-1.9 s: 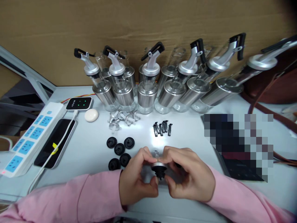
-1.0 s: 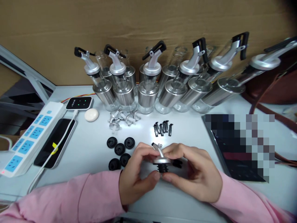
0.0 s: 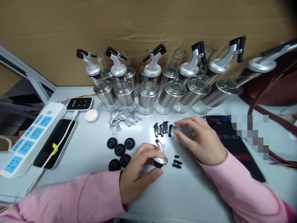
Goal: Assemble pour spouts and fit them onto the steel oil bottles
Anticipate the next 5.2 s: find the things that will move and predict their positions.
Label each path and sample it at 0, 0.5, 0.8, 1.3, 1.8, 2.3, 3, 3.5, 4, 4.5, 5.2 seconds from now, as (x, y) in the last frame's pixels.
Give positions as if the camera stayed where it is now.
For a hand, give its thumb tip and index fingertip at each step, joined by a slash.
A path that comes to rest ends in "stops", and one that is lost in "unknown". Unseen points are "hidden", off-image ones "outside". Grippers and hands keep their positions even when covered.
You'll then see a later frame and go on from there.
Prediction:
silver pour spout with black stopper: (160, 157) (159, 156) (158, 156) (156, 160) (156, 161) (156, 163) (154, 160) (154, 159) (154, 160) (154, 162) (155, 166)
black spout lever: (170, 130) (174, 133) (168, 147) (168, 150) (167, 151) (167, 153) (162, 149) (162, 146) (163, 149) (165, 154) (167, 158)
left hand: (161, 169)/(166, 159) (157, 164)/(161, 152) (159, 165)/(156, 142) (156, 166)/(159, 143) (152, 171)/(163, 142) (152, 173)/(164, 143) (152, 170)/(159, 142) (152, 170)/(158, 138) (153, 169)/(161, 140) (159, 171)/(162, 147) (160, 178)/(164, 150)
right hand: (175, 130)/(174, 126) (177, 128)/(178, 131) (170, 141)/(168, 142) (165, 145)/(163, 144) (164, 148)/(163, 148) (164, 149)/(161, 150) (161, 157)/(152, 144) (162, 156)/(158, 144) (162, 157)/(158, 146) (165, 157)/(158, 154) (168, 161)/(151, 163)

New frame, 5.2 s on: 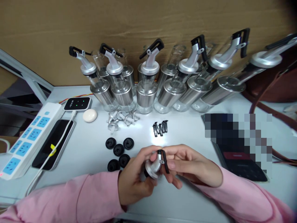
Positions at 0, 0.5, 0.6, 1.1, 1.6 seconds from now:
left hand: (158, 180)/(162, 151) (155, 179)/(162, 151) (156, 179)/(162, 151) (157, 180)/(164, 152) (152, 179)/(163, 152)
right hand: (166, 163)/(150, 164) (165, 164)/(153, 165) (164, 165)/(153, 166) stops

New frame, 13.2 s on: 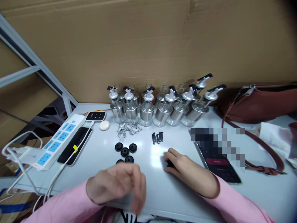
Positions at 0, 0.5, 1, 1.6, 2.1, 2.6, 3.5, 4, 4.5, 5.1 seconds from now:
silver pour spout body: (122, 134) (121, 133) (123, 137) (137, 144) (148, 152) (152, 159) (153, 154) stops
right hand: (167, 166)/(163, 163) (161, 157)/(158, 157) (158, 157)/(158, 151) (163, 149)/(161, 146) (160, 155)/(157, 152) (157, 158)/(154, 155) (157, 163)/(156, 152) (161, 164)/(166, 163) (161, 163)/(159, 164) (162, 161)/(159, 162)

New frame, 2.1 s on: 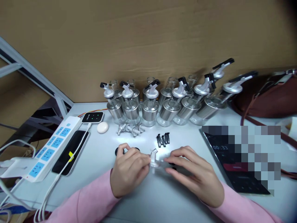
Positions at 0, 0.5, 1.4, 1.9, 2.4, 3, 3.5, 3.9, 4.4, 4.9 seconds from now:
silver pour spout body: (154, 159) (159, 168) (160, 161) (159, 160) (158, 160) (159, 160) (160, 163) (164, 169) (164, 169) (161, 162)
small black spout tip plug: hidden hidden hidden (171, 160) (171, 160) (171, 160) (171, 161) (172, 159) (172, 160) (167, 152)
left hand: (146, 161)/(152, 163) (150, 163)/(156, 167) (156, 169)/(159, 159) (154, 166)/(157, 160) (153, 167)/(157, 159) (153, 166)/(157, 160) (155, 170)/(160, 163) (158, 174)/(163, 168) (158, 174)/(163, 167) (155, 169)/(160, 162)
right hand: (169, 167)/(165, 162) (166, 169)/(161, 166) (166, 176)/(163, 161) (170, 175)/(176, 173) (169, 172)/(166, 172) (170, 170)/(167, 170) (175, 164)/(173, 167) (172, 159)/(171, 159) (172, 157)/(169, 159) (173, 157)/(167, 152)

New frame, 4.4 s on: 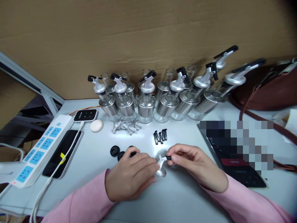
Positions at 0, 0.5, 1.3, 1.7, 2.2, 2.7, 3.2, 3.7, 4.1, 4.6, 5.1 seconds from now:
silver pour spout body: (161, 167) (158, 160) (156, 158) (157, 158) (164, 167) (165, 162) (178, 171) (182, 182) (173, 176) (172, 152) (166, 153)
small black spout tip plug: (169, 158) (164, 150) (162, 148) (162, 148) (170, 159) (172, 156) hidden hidden hidden hidden hidden
round black rubber stopper: (132, 152) (132, 152) (132, 152) (132, 152) (132, 152) (133, 151) (145, 152) (157, 162) (156, 158) (156, 161) (156, 161)
left hand: (155, 174)/(160, 167) (152, 169)/(156, 161) (151, 170)/(155, 159) (153, 171)/(156, 159) (158, 176)/(163, 167) (130, 157)/(139, 139) (139, 159)/(144, 148) (148, 167)/(156, 162) (148, 164)/(154, 162) (150, 165)/(153, 162) (151, 165)/(152, 164)
right hand: (169, 156)/(166, 157) (170, 156)/(164, 150) (170, 161)/(160, 147) (170, 163)/(159, 148) (166, 162)/(162, 159) (168, 155)/(167, 155) (173, 153)/(169, 161) (174, 163)/(168, 171) (175, 163)/(172, 166) (180, 147)/(178, 146) (174, 151)/(173, 150)

